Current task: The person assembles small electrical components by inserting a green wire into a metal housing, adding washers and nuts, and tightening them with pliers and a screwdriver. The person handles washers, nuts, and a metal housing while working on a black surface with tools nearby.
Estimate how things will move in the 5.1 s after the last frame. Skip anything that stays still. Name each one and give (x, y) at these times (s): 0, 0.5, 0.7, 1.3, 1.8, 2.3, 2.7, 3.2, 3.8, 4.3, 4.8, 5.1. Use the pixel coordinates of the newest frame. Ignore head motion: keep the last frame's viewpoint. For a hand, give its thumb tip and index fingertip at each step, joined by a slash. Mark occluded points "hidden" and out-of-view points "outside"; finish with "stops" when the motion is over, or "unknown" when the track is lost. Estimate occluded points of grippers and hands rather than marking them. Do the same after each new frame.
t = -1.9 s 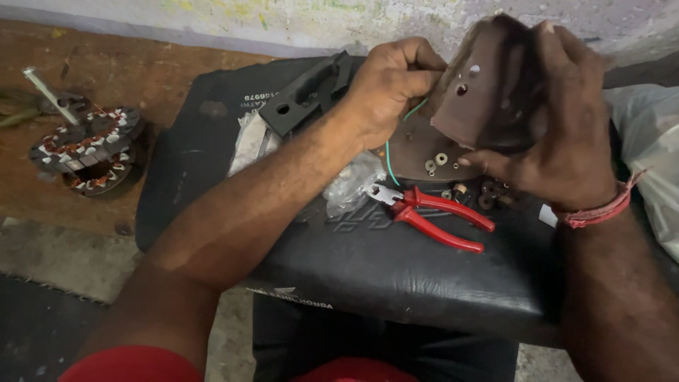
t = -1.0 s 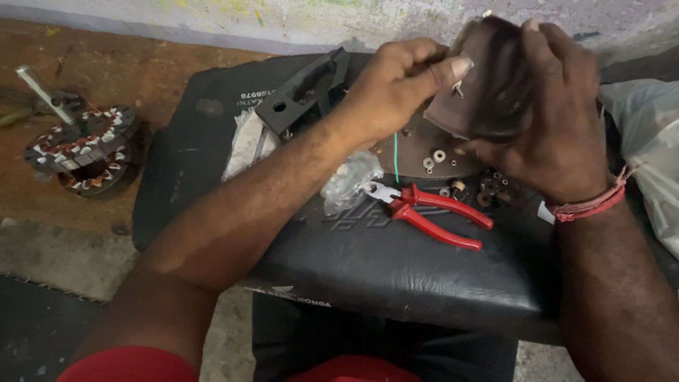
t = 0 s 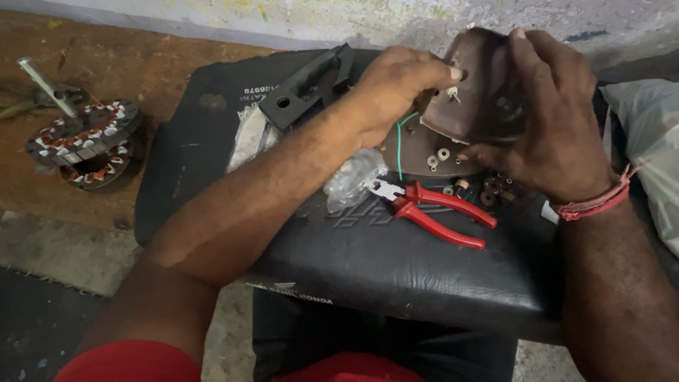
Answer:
brown metal iron housing: (480, 89) (476, 86) (473, 88) (471, 99) (476, 58) (474, 78) (483, 84) (486, 84) (485, 82) (488, 77) stops
green wire: (400, 132) (397, 131) (400, 135) (398, 142) (394, 121) (391, 127) (397, 142) (395, 155) (393, 156) (395, 152) (394, 130) (395, 131)
white ceramic washer: (443, 154) (443, 154) (443, 154) (443, 154) (443, 154) (462, 128) (478, 106) (458, 100) (458, 97) (456, 94) (439, 72) (441, 77)
left hand: (455, 75)/(456, 87) (451, 66)/(453, 85) (458, 74)/(456, 97) (456, 80)/(459, 97) (422, 30)/(426, 49) (435, 45)/(436, 67) (455, 66)/(452, 85) (464, 73)/(464, 90) (466, 72)/(461, 95) (456, 63)/(459, 82) (435, 39)/(441, 62) (440, 47)/(439, 70)
right hand: (469, 159)/(516, 36) (461, 151)/(506, 57) (459, 119)/(467, 89) (463, 112)/(467, 101) (446, 173)/(446, 154) (451, 170)/(435, 157) (485, 110)/(489, 103) (465, 110)/(470, 93) (467, 104)/(481, 89) (466, 101)/(485, 75) (465, 180)/(456, 163) (462, 166)/(455, 155)

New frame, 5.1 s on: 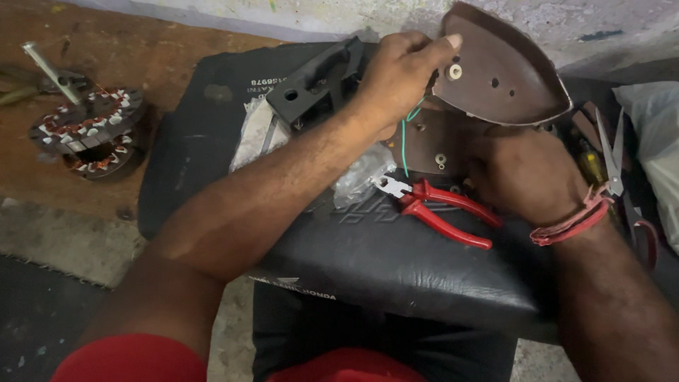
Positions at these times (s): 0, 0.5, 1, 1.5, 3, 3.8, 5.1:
green wire: (404, 127) (403, 136) (402, 152) (403, 147) (406, 136) (404, 147) (411, 151)
white ceramic washer: (454, 72) (459, 80) (463, 88) (460, 76) (460, 69) (465, 82) hidden
flat metal washer: (467, 184) (467, 184) (467, 184) (467, 184) (467, 184) hidden (458, 101)
left hand: (454, 41)/(452, 66) (463, 46)/(456, 73) (470, 57)/(458, 85) (459, 45)/(455, 71) (460, 37)/(454, 66) (471, 51)/(461, 76) (479, 63)/(462, 81)
right hand: (471, 164)/(464, 153) (461, 170)/(463, 162) (492, 130)/(495, 125) (453, 166)/(449, 157) (490, 207)/(474, 181) (473, 200)/(443, 182) (487, 94)/(481, 90)

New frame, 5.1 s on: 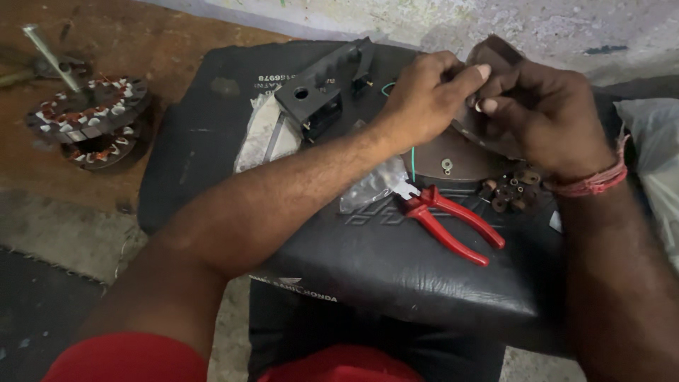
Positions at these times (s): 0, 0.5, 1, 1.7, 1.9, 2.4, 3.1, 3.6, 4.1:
brown metal iron housing: (499, 90) (496, 91) (496, 104) (499, 96) stops
small metal nut: hidden hidden (510, 98) (474, 105) stops
right hand: (490, 101)/(485, 97) (483, 97)/(487, 94) (514, 84)/(521, 80) (494, 104)/(497, 106) (489, 100)/(492, 105) (489, 107)/(493, 110) (490, 109)/(497, 96) (474, 116)/(504, 110) (489, 120)/(498, 110)

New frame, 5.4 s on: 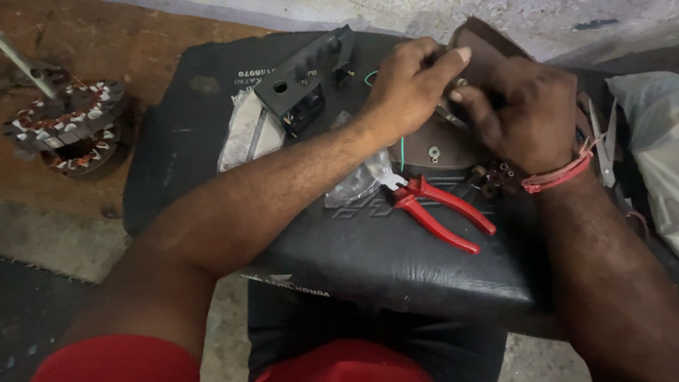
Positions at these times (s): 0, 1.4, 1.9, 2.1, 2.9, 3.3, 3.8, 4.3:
brown metal iron housing: (490, 70) (495, 67) (495, 64) (494, 62) (496, 57) (500, 64) stops
left hand: (465, 53)/(448, 78) (466, 53)/(445, 80) (468, 52)/(447, 76) (466, 51)/(450, 74) (459, 43)/(445, 67) (469, 54)/(452, 73) (467, 48)/(447, 73) (470, 51)/(458, 64)
right hand: (461, 88)/(491, 90) (478, 91)/(481, 86) (472, 88)/(479, 85) (464, 84)/(491, 87) (477, 94)/(499, 67) (463, 92)/(474, 72) (482, 88)/(483, 75) (465, 83)/(483, 84)

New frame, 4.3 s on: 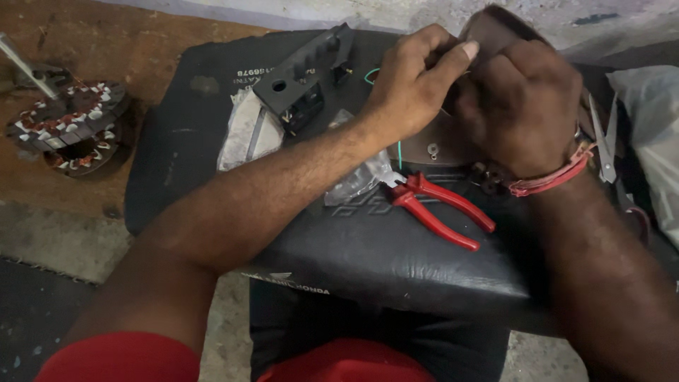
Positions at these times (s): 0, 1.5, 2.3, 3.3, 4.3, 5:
brown metal iron housing: (503, 59) (513, 47) (551, 39) (518, 42) (509, 61) (510, 68)
green wire: (399, 146) (402, 154) (377, 82) (373, 76) stops
left hand: (471, 49)/(460, 63) (477, 46)/(464, 37) (511, 111)/(516, 32) (497, 122)/(495, 45) (480, 104)/(499, 80) (467, 151)/(490, 82)
right hand: (466, 81)/(484, 82) (481, 68)/(496, 75) (514, 70)/(496, 56) (535, 88)/(495, 48) (541, 62)/(494, 77) (548, 59)/(498, 66)

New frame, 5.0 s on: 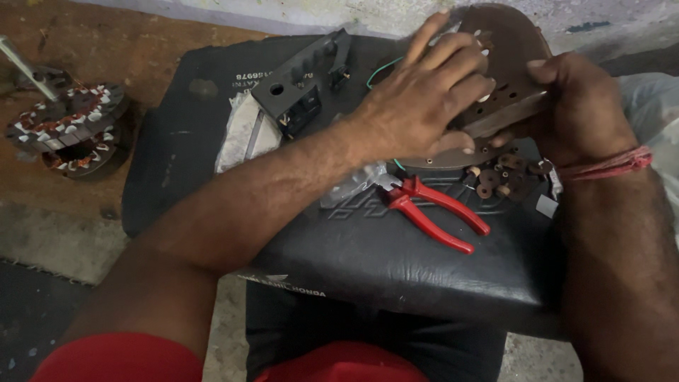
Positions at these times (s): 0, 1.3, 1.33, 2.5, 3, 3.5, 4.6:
brown metal iron housing: (507, 72) (469, 42) (464, 42) (467, 45) (466, 51) (472, 50) (474, 50)
red-handled pliers: (424, 205) (424, 205) (424, 205) (531, 156) (534, 119) (514, 117) (511, 110)
green wire: (369, 83) (396, 155) (394, 154) (376, 45) (377, 51) (382, 52) (384, 51)
left hand: (465, 155)/(487, 86) (467, 79)/(449, 46) (463, 76)/(444, 43) (448, 121)/(430, 58) (450, 128)/(436, 72) (450, 126)/(442, 70) (451, 125)/(437, 81)
right hand: (544, 63)/(495, 69) (520, 78)/(481, 96) (504, 87)/(479, 102) (517, 196)/(542, 180) (543, 147)/(569, 113) (538, 151)/(559, 113) (540, 148)/(559, 104)

